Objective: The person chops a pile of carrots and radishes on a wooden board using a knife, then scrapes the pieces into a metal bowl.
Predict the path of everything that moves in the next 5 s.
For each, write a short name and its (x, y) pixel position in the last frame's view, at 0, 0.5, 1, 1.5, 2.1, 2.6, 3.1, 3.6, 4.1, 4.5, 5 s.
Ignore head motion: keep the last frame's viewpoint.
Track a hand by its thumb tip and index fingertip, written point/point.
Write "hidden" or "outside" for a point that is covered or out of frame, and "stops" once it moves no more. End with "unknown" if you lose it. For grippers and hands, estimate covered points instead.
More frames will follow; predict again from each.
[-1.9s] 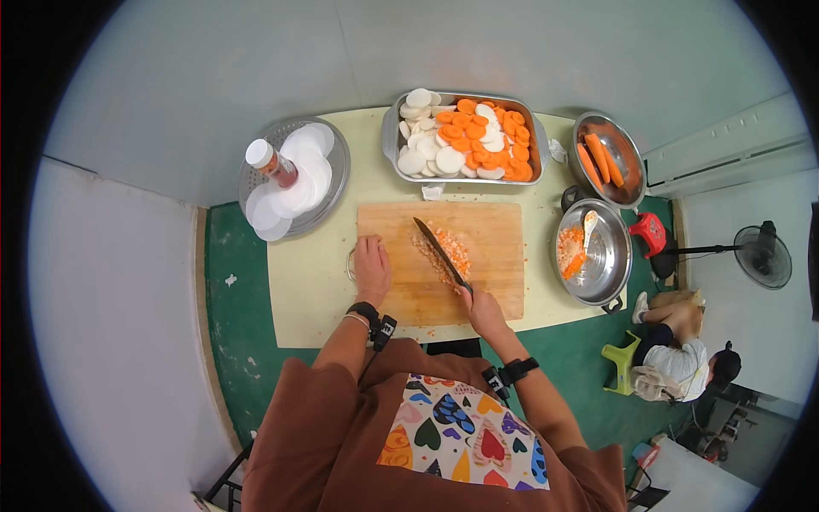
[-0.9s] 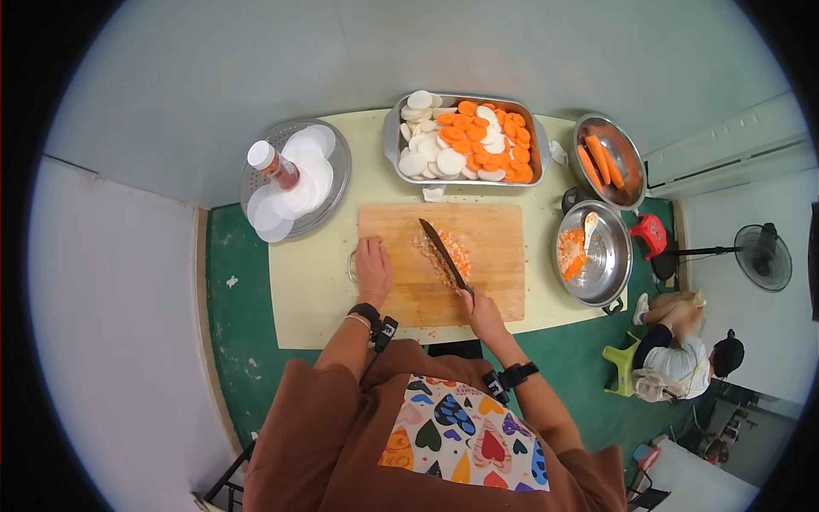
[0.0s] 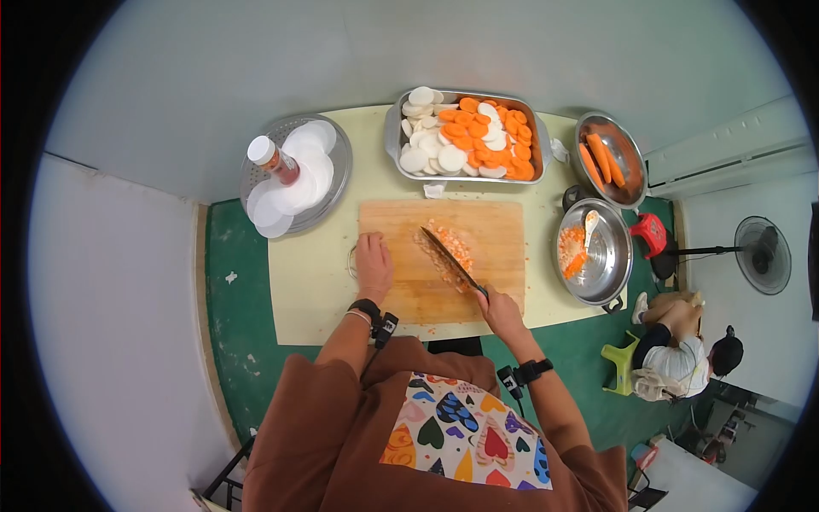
black kitchen knife: (456, 262) (454, 262) (452, 261) (453, 255) (451, 251) (452, 252) (459, 253) (454, 256) (451, 254) stops
left hand: (383, 244)/(381, 237) (384, 244)/(382, 237) (383, 244)/(381, 237) (384, 243)/(381, 238) (384, 245)/(383, 238) (381, 261)/(382, 253) (393, 280)/(388, 268) (395, 281)/(387, 270) stops

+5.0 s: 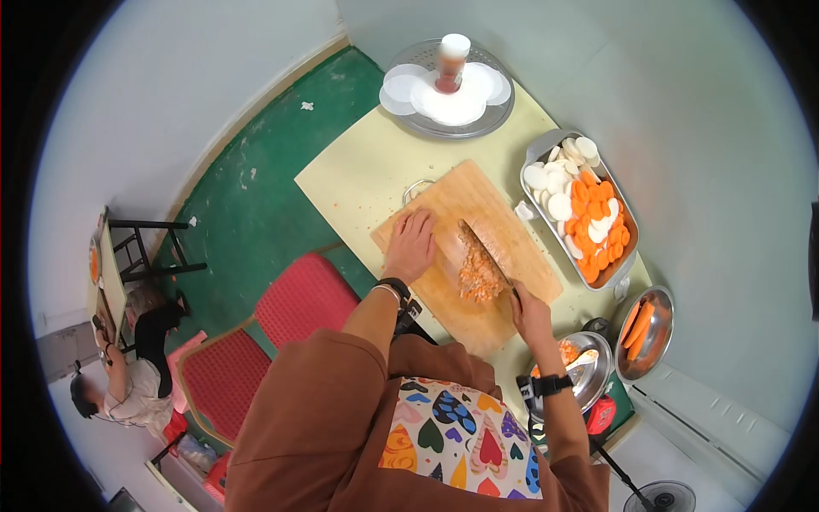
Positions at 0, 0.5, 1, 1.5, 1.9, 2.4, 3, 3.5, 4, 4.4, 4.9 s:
black kitchen knife: (491, 260) (486, 262) (485, 263) (482, 273) (480, 273) (480, 273) (517, 269) (519, 254) (496, 253) (477, 246) (455, 323)
right hand: (512, 296)/(514, 280) (491, 303)/(497, 301) (488, 303)/(495, 302) (485, 313)/(493, 311) (485, 315)/(493, 314) (487, 312)/(495, 311) (517, 310)/(523, 312) (521, 296)/(527, 296) (509, 291)/(516, 290) (503, 277)/(511, 274) (481, 351)/(487, 348)

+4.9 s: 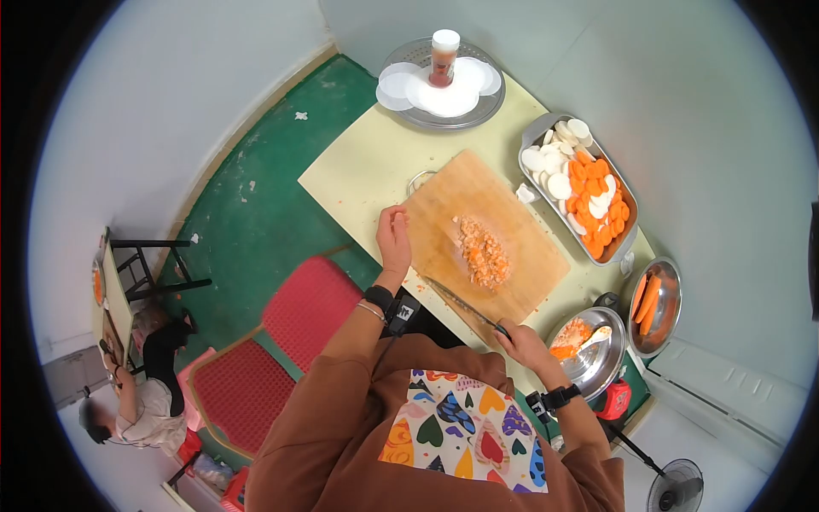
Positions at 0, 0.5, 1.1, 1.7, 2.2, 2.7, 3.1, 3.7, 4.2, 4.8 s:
black kitchen knife: (468, 307) (444, 278) (454, 234) (492, 258) (505, 269) (516, 270) (518, 275) (525, 311) (498, 278) (527, 313)
pile of minced carrot and radish: (482, 252) (482, 252) (482, 252) (482, 252) (482, 252) (482, 252) (482, 252) (495, 259) (495, 248) (498, 263)
left hand: (399, 215)/(404, 210) (367, 232)/(376, 230) (382, 239)/(387, 236) (481, 318)/(496, 281) (491, 337)/(516, 306) unknown
right hand: (497, 333)/(502, 329) (469, 306)/(475, 302) (457, 267)/(463, 268) (508, 271)/(492, 293) (523, 285)/(509, 309) (534, 290)/(515, 313) (535, 300)/(516, 320) (534, 336)/(521, 351) (517, 332)/(531, 325) (533, 354)/(543, 354)

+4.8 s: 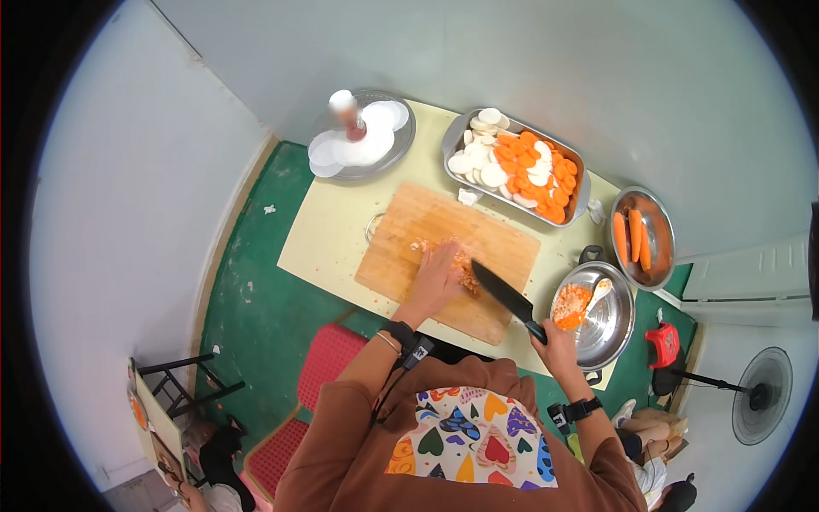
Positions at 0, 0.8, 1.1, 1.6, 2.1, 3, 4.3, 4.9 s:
black kitchen knife: (509, 300) (478, 273) (421, 257) (441, 258) (435, 243) (441, 250) (432, 244) (441, 257)
left hand: (460, 272)/(454, 245) (423, 251)/(425, 225) (379, 224)/(382, 210) (393, 225)/(398, 219) (398, 225)/(400, 222) stops
right hand: (531, 335)/(541, 330) (479, 306)/(483, 314) (427, 291)/(432, 300) (435, 296)/(431, 305) (430, 275)/(434, 287) (438, 282)/(436, 294) (423, 276)/(427, 286) (437, 290)/(444, 303)

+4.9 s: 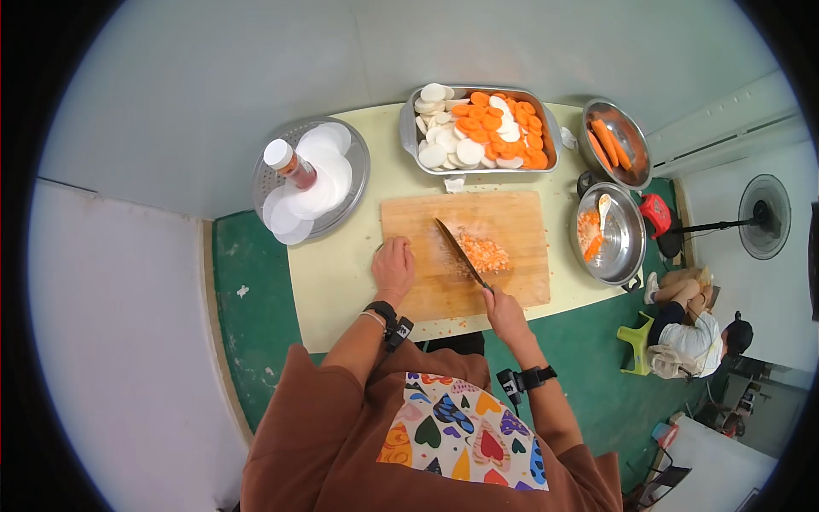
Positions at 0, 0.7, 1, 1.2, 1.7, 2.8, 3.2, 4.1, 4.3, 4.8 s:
black kitchen knife: (466, 257) (467, 258) (469, 259) (472, 258) (476, 253) (481, 251) (475, 251) (487, 252) (489, 249) (477, 252)
left hand: (407, 247)/(407, 245) (407, 247)/(407, 245) (407, 247)/(407, 244) (408, 247)/(407, 245) (408, 247)/(407, 245) (414, 237)/(414, 234) (416, 201)/(424, 201) (348, 216)/(410, 206) (353, 222)/(411, 216) (364, 213)/(420, 207)
right hand: (483, 291)/(491, 297) (487, 290)/(498, 296) (491, 288)/(502, 295) (491, 286)/(501, 292) (496, 278)/(506, 280) (494, 287)/(500, 294) (486, 290)/(495, 295) (494, 291)/(498, 294) (496, 289)/(500, 294) (488, 291)/(494, 296)

